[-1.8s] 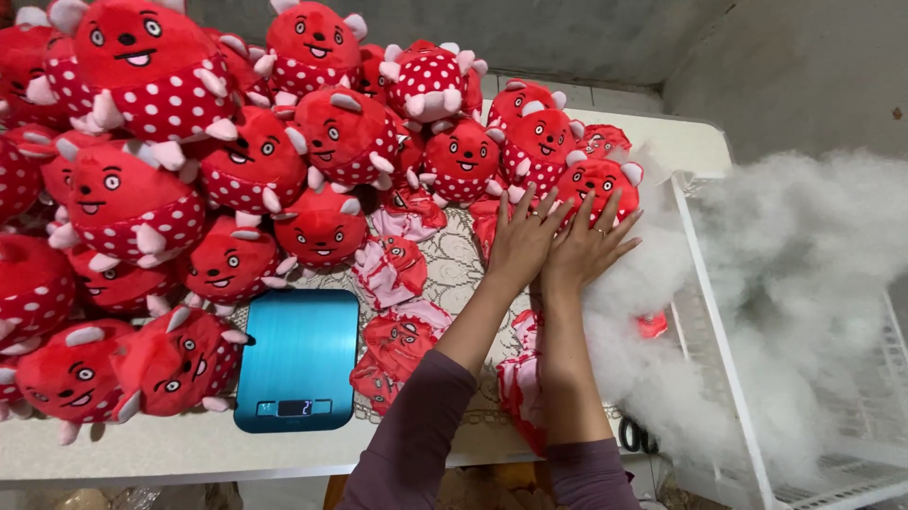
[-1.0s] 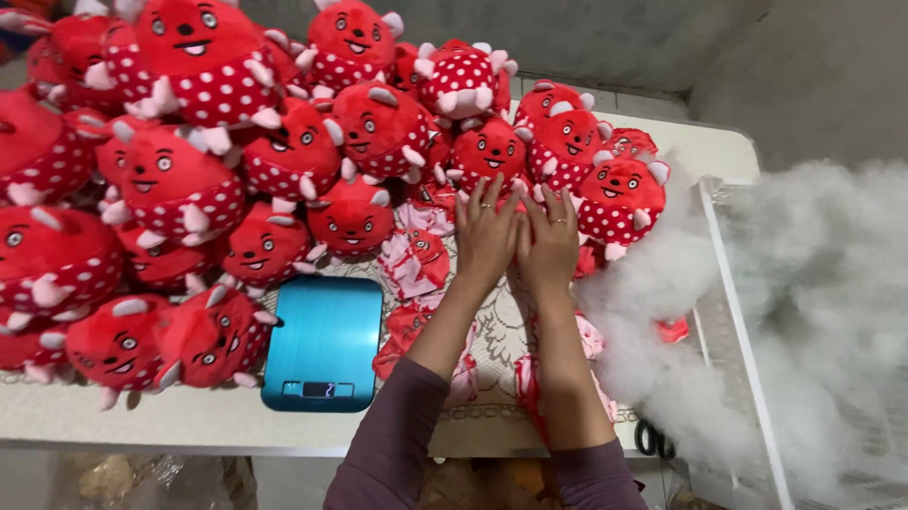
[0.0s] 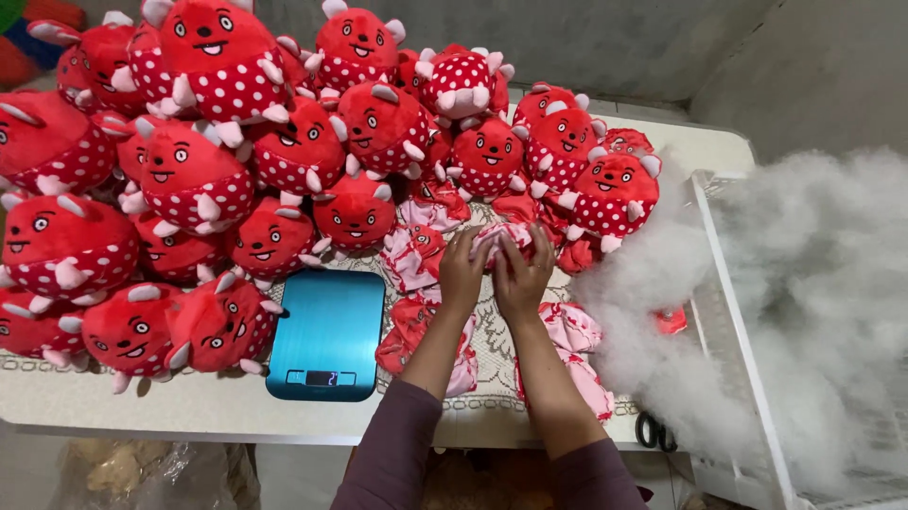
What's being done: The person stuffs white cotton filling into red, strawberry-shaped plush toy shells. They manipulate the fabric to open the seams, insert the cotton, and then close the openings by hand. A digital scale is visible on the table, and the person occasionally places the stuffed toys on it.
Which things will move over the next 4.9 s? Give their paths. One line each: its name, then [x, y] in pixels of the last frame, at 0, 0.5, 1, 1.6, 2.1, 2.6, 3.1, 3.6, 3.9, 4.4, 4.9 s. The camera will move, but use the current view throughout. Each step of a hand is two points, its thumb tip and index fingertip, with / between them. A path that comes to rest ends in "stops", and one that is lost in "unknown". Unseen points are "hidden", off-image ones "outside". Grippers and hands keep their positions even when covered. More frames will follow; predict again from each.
left hand: [492, 242]/[483, 229] [471, 236]/[467, 218] [476, 259]/[483, 221] [488, 243]/[483, 239] [461, 236]/[462, 225] [470, 256]/[487, 232] [482, 249]/[488, 233] [514, 267]/[490, 226] [484, 251]/[479, 237] [470, 242]/[466, 228] [510, 272]/[504, 224]
right hand: [496, 248]/[504, 233] [500, 246]/[513, 245] [517, 249]/[514, 244] [521, 247]/[524, 238] [493, 268]/[487, 246] [532, 262]/[525, 247] [498, 254]/[508, 240] [549, 256]/[550, 243] [502, 251]/[518, 235] [495, 251]/[503, 244] [528, 260]/[527, 245]

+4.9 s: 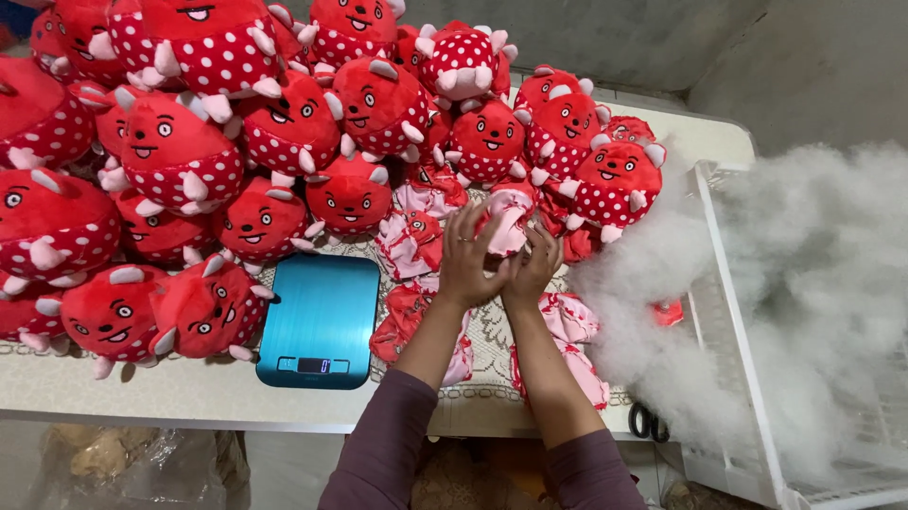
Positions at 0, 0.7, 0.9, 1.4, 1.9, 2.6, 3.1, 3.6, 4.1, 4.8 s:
unstuffed red and pink plush shell: [505, 221] [485, 212] [484, 216] [500, 223] stops
left hand: [507, 260]/[502, 210] [479, 227]/[478, 218] [467, 224]/[474, 225] [520, 258]/[506, 212] [508, 253]/[506, 223] [469, 227]/[466, 204] [484, 232]/[484, 212] [460, 228]/[471, 211] [473, 227]/[464, 224] [475, 233]/[471, 245]
right hand: [525, 249]/[525, 233] [499, 236]/[506, 238] [468, 252]/[499, 237] [521, 239]/[523, 237] [523, 236]/[526, 234] [485, 245]/[534, 217] [503, 237]/[502, 223] [501, 245]/[508, 227] [516, 245]/[506, 244] [503, 247]/[527, 228]

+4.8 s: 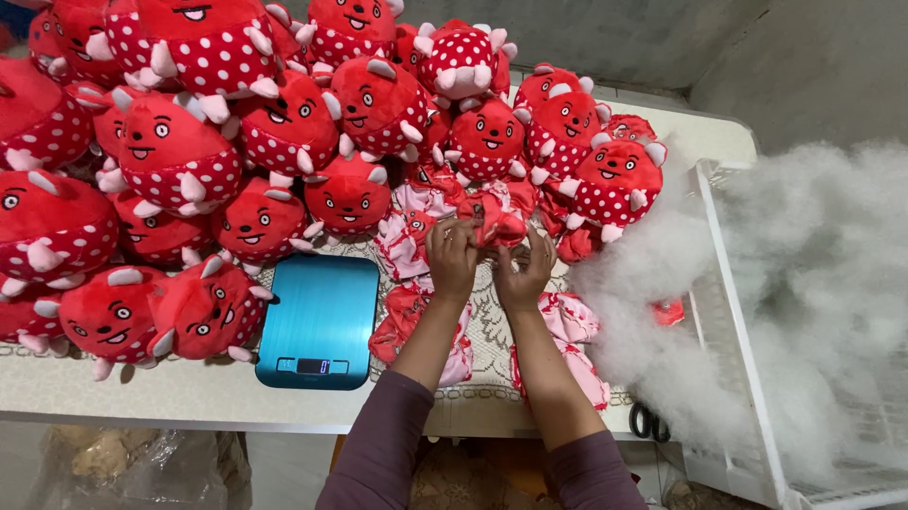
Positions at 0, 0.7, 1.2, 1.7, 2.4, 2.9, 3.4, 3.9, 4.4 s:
unstuffed red and pink plush shell: [494, 222] [490, 227] [489, 227] [491, 230] [498, 250] [494, 255] [494, 254] [493, 260] [486, 247]
left hand: [474, 232]/[471, 245] [473, 227]/[472, 207] [479, 230]/[484, 209] [486, 231]/[478, 233] [488, 247]/[503, 219] [490, 259]/[500, 240] [506, 254]/[493, 237] [494, 248]/[493, 240] [489, 242]/[491, 223]
right hand: [502, 247]/[527, 227] [498, 242]/[513, 229] [507, 240]/[505, 233] [496, 248]/[487, 235] [509, 229]/[512, 225] [514, 239]/[516, 238] [518, 231]/[517, 226] [515, 243]/[508, 244] [495, 241]/[500, 245]

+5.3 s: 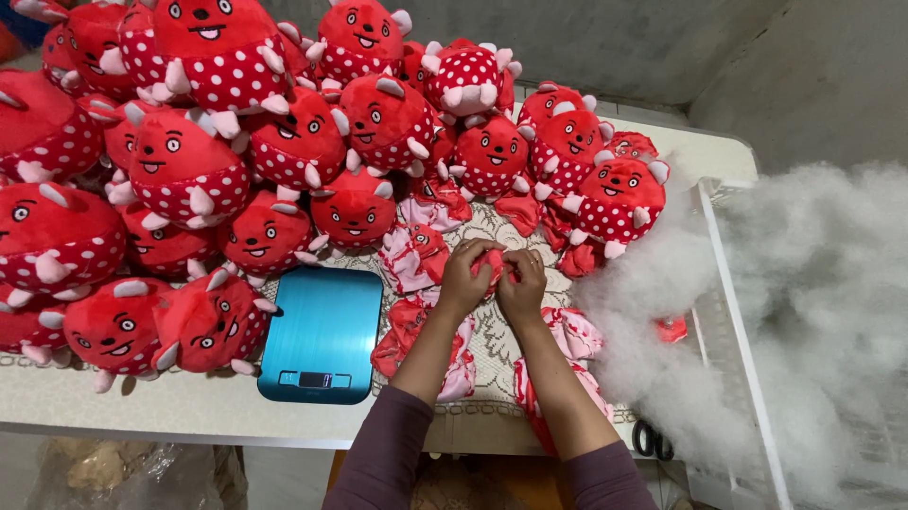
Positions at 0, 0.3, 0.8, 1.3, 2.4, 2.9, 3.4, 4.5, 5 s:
unstuffed red and pink plush shell: [491, 268] [495, 273] [497, 274] [487, 268] [491, 260] [491, 260] [498, 257] [493, 250] [513, 252]
left hand: [485, 269]/[504, 247] [487, 262]/[493, 254] [504, 271]/[493, 265] [481, 248]/[483, 243] [490, 255]/[482, 251] [485, 246]/[477, 240] [495, 259]/[489, 254] [488, 252]/[483, 249] [508, 271]/[501, 263]
right hand: [502, 261]/[502, 260] [502, 256]/[506, 259] [505, 256]/[508, 257] [485, 262]/[496, 262] [506, 249]/[506, 249] [501, 265]/[500, 243] [502, 257]/[505, 255] [491, 262]/[506, 261] [522, 263]/[527, 259]

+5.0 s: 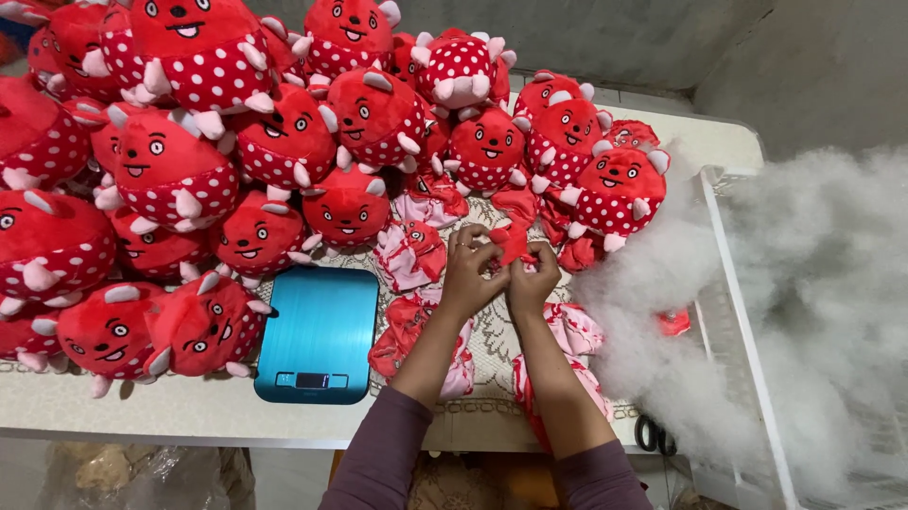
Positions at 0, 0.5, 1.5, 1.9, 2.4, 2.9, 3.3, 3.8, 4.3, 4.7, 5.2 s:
unstuffed red and pink plush shell: [509, 246] [485, 258] [486, 246] [496, 246] [497, 242] [481, 241] [475, 240] [474, 237] [486, 239] [485, 236] [493, 239]
left hand: [505, 266]/[498, 259] [478, 244]/[468, 244] [482, 245]/[476, 245] [493, 250]/[486, 250] [512, 268]/[493, 251] [490, 253]/[477, 248] [479, 245]/[468, 246] [462, 241]/[455, 243] [474, 245]/[472, 244] stops
right hand: [520, 258]/[525, 253] [499, 265]/[493, 256] [497, 247]/[504, 256] [497, 245]/[516, 255] [510, 245]/[516, 246] [496, 248]/[502, 244] [486, 252]/[492, 255] [481, 264]/[492, 235] [487, 254]/[503, 239] [487, 256]/[497, 232] [485, 253]/[497, 249]

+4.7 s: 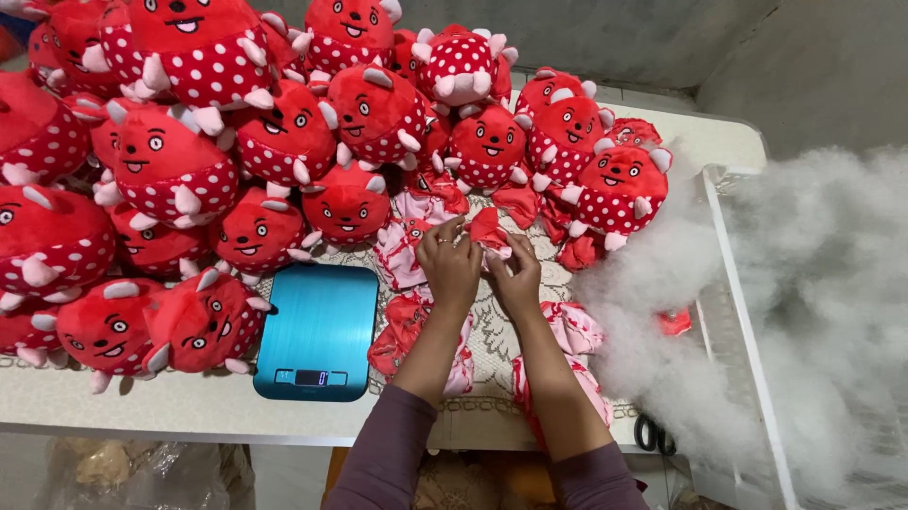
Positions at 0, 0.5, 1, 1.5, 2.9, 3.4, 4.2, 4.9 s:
unstuffed red and pink plush shell: [487, 235] [495, 239] [507, 239] [489, 233] [490, 229] [496, 241] [494, 249] [501, 237]
left hand: [474, 243]/[470, 241] [478, 242]/[472, 241] [497, 252]/[490, 251] [481, 244]/[475, 248] [478, 244]/[475, 227] [480, 245]/[491, 226] [481, 251]/[488, 241] [496, 252]/[495, 247]
right hand: [488, 255]/[499, 232] [487, 253]/[499, 249] [507, 247]/[515, 251] [501, 248]/[507, 236] [496, 255]/[495, 253] [492, 253]/[507, 227] [486, 261]/[500, 250] [503, 247]/[510, 249]

